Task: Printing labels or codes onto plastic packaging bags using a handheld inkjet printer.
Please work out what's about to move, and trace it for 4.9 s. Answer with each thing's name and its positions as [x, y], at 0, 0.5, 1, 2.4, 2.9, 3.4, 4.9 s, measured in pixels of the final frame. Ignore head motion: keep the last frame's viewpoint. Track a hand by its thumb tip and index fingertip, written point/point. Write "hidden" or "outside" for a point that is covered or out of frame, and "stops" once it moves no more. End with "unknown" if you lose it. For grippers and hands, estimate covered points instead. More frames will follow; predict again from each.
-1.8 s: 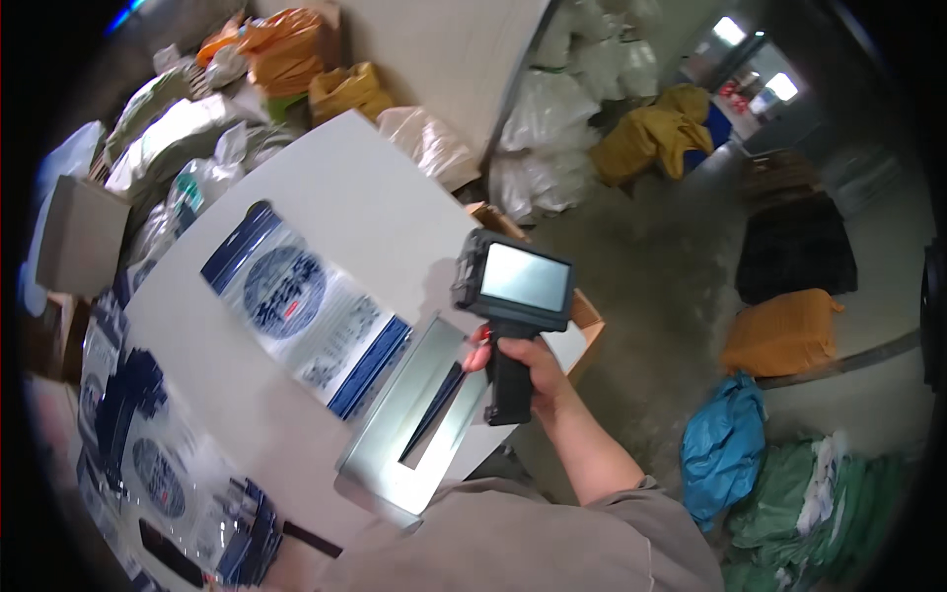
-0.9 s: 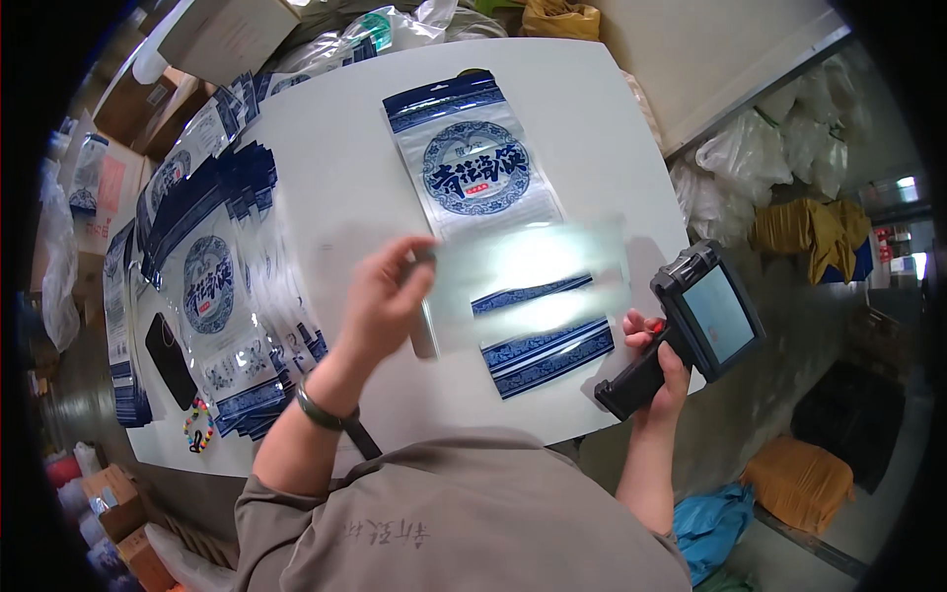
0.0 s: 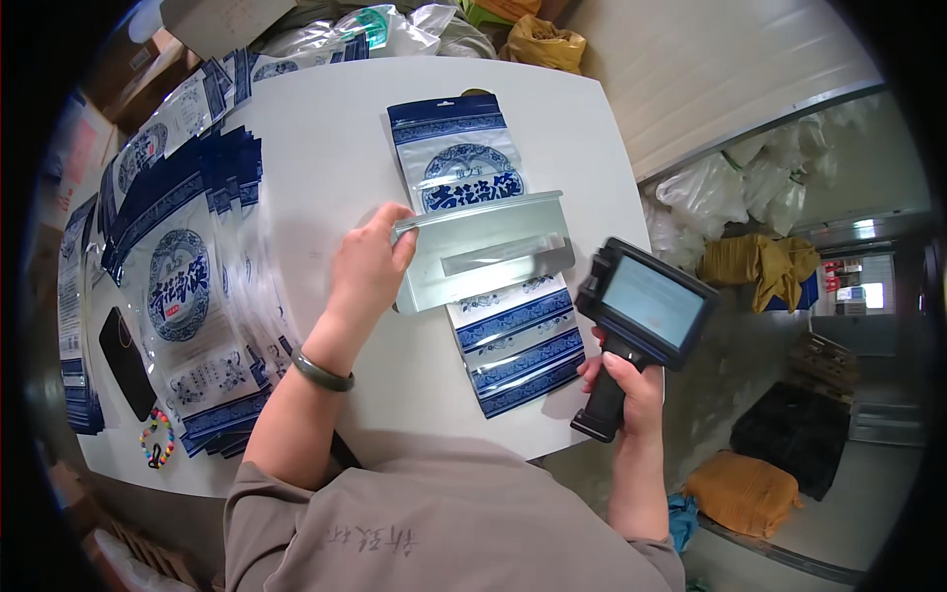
black handheld inkjet printer: [639, 318] [562, 274] [571, 255] [657, 309] [665, 312] [669, 312] [657, 342]
slotted metal guide plate: [485, 252] [468, 259] [477, 258] [533, 348] [570, 370] [620, 370] [502, 324]
blue and white plastic bag: [471, 195] [471, 195] [471, 195] [477, 215] [164, 277] [178, 295] [178, 295]
blue and white plastic bag: hidden hidden hidden hidden [485, 255] [491, 260] [500, 268]
left hand: [411, 233]/[407, 222] [418, 237]/[411, 226] [421, 236]/[414, 226] [410, 174]/[396, 179] [114, 286]/[102, 265] [477, 377]/[493, 327] [445, 321]/[439, 301]
right hand: [611, 355]/[603, 330] [542, 324]/[541, 308] [554, 303]/[561, 297] [645, 327]/[627, 307] [662, 333]/[643, 314] [675, 336]/[659, 313] [626, 357]/[622, 333]

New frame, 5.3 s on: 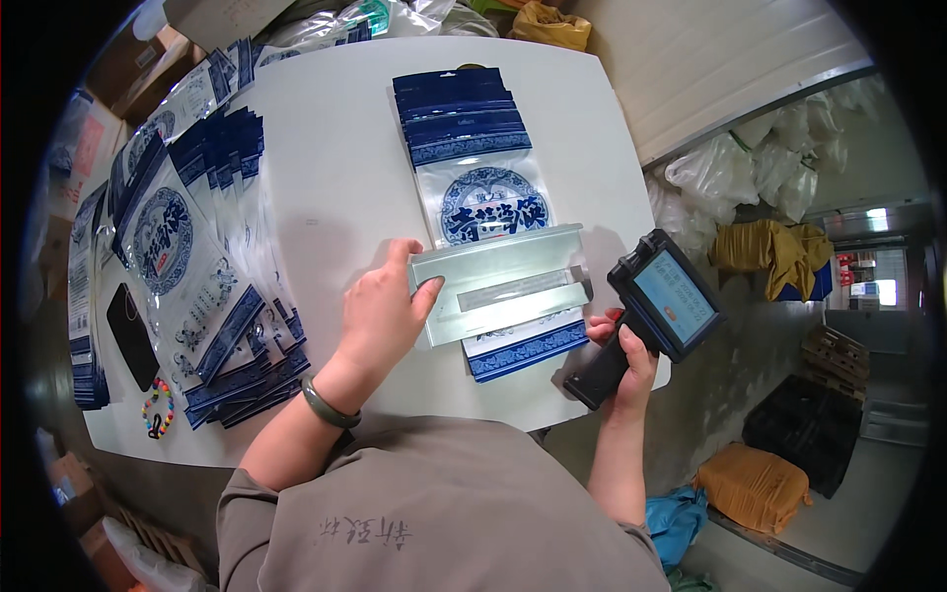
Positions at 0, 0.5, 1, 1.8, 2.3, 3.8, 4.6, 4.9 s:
black handheld inkjet printer: [653, 311] [645, 304] [623, 303] [575, 301] [671, 300] [662, 314] stops
slotted metal guide plate: [502, 286] [499, 281] [496, 284] [485, 289] [501, 294] [561, 386] [556, 398] [540, 388]
blue and white plastic bag: [496, 234] [496, 234] [496, 234] [496, 234] [496, 234] [175, 278] stops
blue and white plastic bag: hidden hidden hidden hidden hidden [489, 213] [509, 254] [505, 243]
left hand: [434, 282]/[414, 260] [434, 280]/[415, 260] [437, 279]/[416, 257] [444, 283]/[423, 260] [438, 284]/[430, 270] [106, 250]/[104, 240] [492, 375]/[516, 338] [477, 366]/[488, 330]
right hand: [624, 330]/[616, 309] [618, 328]/[609, 310] [588, 350]/[589, 329] [558, 350]/[562, 330] [646, 323]/[634, 309] [659, 337]/[637, 321] stops

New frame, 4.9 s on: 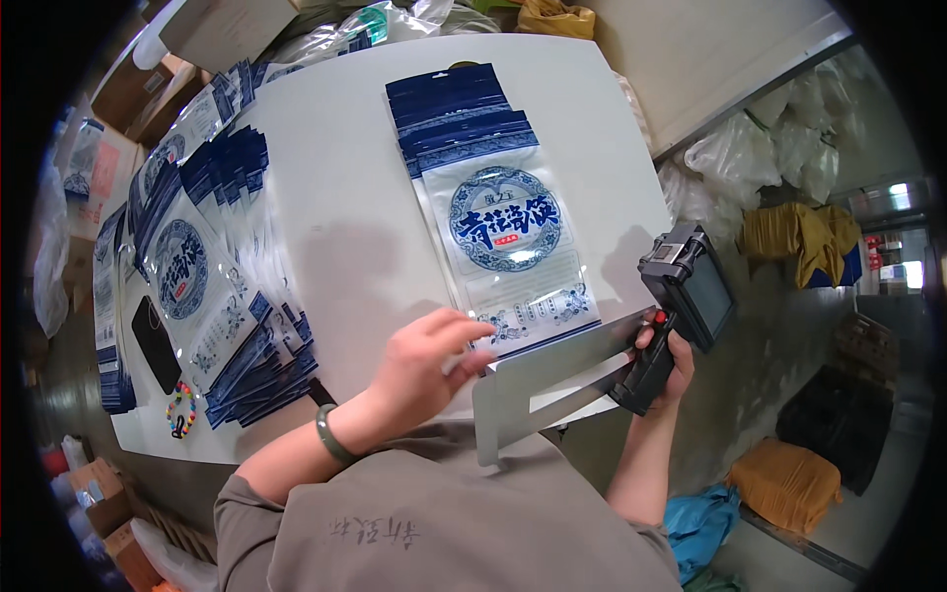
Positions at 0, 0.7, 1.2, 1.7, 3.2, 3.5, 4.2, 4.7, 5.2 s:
black handheld inkjet printer: [679, 305] [680, 308] [678, 302] [569, 312] [672, 309] [677, 309] stops
slotted metal guide plate: [555, 385] [516, 284] [515, 282] [481, 290] [538, 370] [542, 373] [549, 374] [544, 363] [513, 282]
blue and white plastic bag: [513, 246] [513, 246] [513, 246] [513, 246] [508, 247] [488, 258] [187, 279] [195, 283] [195, 283]
left hand: [481, 363]/[492, 326] [450, 283]/[440, 271] [448, 280]/[430, 264] [452, 282]/[436, 260] [462, 212]/[422, 210] [441, 214]/[418, 216] [147, 285]/[139, 276] [491, 352]/[492, 329] [441, 275]/[424, 270]
right hand: [674, 332]/[651, 315] [671, 330]/[652, 308] [666, 330]/[642, 306] [559, 371]/[562, 337] [651, 350]/[633, 326] [664, 346]/[643, 324] [665, 346]/[645, 321] [661, 348]/[641, 324] [672, 337]/[649, 321]

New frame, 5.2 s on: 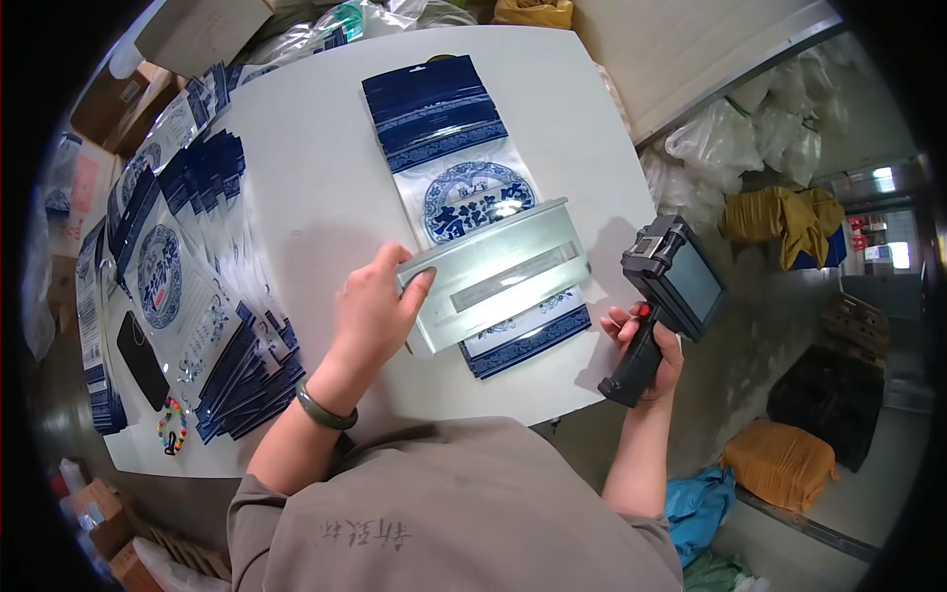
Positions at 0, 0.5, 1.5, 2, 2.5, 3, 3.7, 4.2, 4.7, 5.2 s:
black handheld inkjet printer: [667, 296] [661, 292] [622, 271] [672, 291] [673, 305] stops
slotted metal guide plate: [497, 277] [496, 273] [492, 278] [526, 326] [535, 336] [552, 338] [542, 350] [540, 356] stops
blue and white plastic bag: [485, 231] [485, 231] [485, 231] [485, 231] [485, 235] [321, 237] [178, 299] stops
blue and white plastic bag: hidden hidden hidden hidden hidden [464, 201] [464, 201] [471, 196] [475, 223] [461, 185]
left hand: [424, 273]/[406, 269] [423, 270]/[406, 265] [429, 272]/[415, 269] [458, 305]/[444, 295] [429, 187]/[393, 196] [254, 227]/[245, 213] [472, 362]/[462, 336] [445, 191]/[438, 167] [440, 220]/[440, 225] [433, 181]/[429, 168]
right hand: [660, 325]/[637, 309] [642, 331]/[621, 307] [602, 320]/[608, 306] [651, 321]/[631, 302] [648, 327]/[631, 310] [662, 328]/[644, 312] stops

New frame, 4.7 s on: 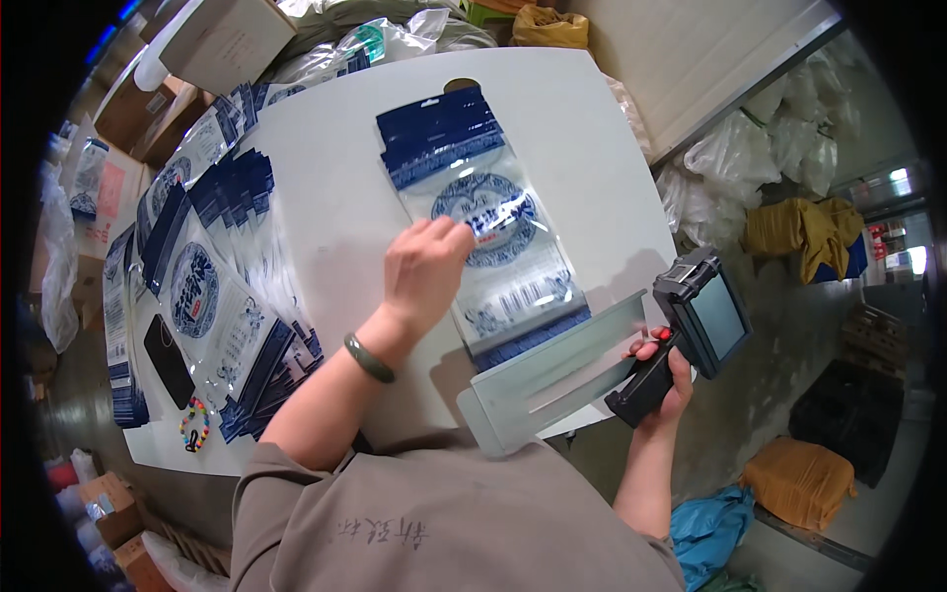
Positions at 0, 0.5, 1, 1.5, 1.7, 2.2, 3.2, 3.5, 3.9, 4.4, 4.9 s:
black handheld inkjet printer: [691, 329] [690, 325] [690, 329] [695, 333] [692, 335] [691, 329] [516, 253] [575, 227] [679, 243] [666, 258] [681, 247]
slotted metal guide plate: [559, 374] [556, 375] [565, 376] [569, 359] [531, 298] [485, 236] [456, 254] [477, 242] [489, 244] [538, 301] [584, 289]
blue and white plastic bag: [493, 244] [480, 207] [474, 204] [474, 193] [474, 193] [474, 193] [474, 193] [474, 193] [474, 193] [470, 190] [460, 196]
left hand: [460, 241]/[459, 246] [452, 203]/[449, 191] [485, 288]/[506, 244] [512, 384]/[504, 352] [458, 298]/[459, 280] [423, 240]/[407, 224] [436, 239]/[418, 221] [437, 237]/[420, 217] [430, 238]/[419, 222] [434, 192]/[408, 202] [390, 175]/[394, 171]
right hand: [673, 352]/[657, 331] [672, 352]/[656, 332] [677, 349]/[662, 330] [679, 346]/[663, 327] [681, 345]/[665, 327] [679, 343]/[661, 326] [509, 311]/[518, 303] [564, 278]/[573, 273] [652, 262]/[638, 251] [650, 288]/[631, 271] [677, 287]/[651, 272]

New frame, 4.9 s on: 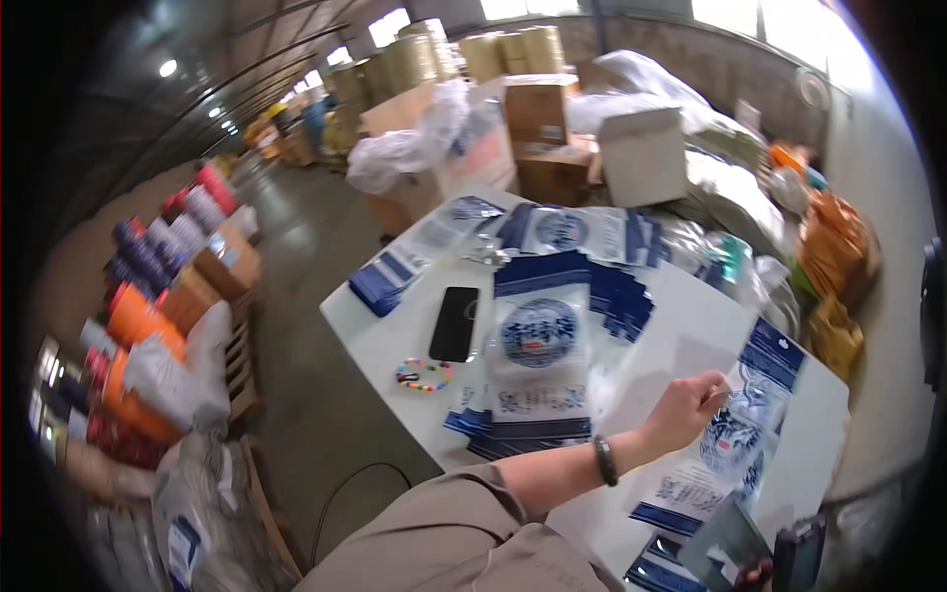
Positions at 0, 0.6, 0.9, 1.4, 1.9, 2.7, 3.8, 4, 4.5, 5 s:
black handheld inkjet printer: [796, 556] [787, 567] [785, 569] [790, 569] [781, 571] [784, 567] [784, 566] [783, 550] [723, 500] [784, 531]
slotted metal guide plate: [725, 548] [731, 550] [736, 550] [742, 552] [762, 553] [742, 543] [716, 479] [717, 478] [689, 470] [716, 478]
blue and white plastic bag: [728, 437] [521, 349] [556, 347] [563, 351] stops
blue and white plastic bag: hidden [723, 474] [723, 474] [723, 474] [723, 474] [729, 456] [732, 446] stops
left hand: [710, 391]/[713, 391] [501, 312]/[476, 294] [550, 309]/[528, 273] [505, 473]/[556, 423] [651, 516]/[691, 484] [702, 490]/[723, 453] [687, 450]/[682, 429] [687, 451]/[683, 428] [690, 455]/[688, 433] [691, 452]/[689, 433]
right hand: [772, 582]/[767, 563] [773, 583]/[773, 560] [774, 582]/[771, 562] [779, 584]/[776, 561] [776, 588]/[775, 565] [774, 581]/[773, 561] [762, 572]/[759, 560] [753, 564]/[754, 553] [695, 533]/[701, 529] [754, 550]/[756, 550]

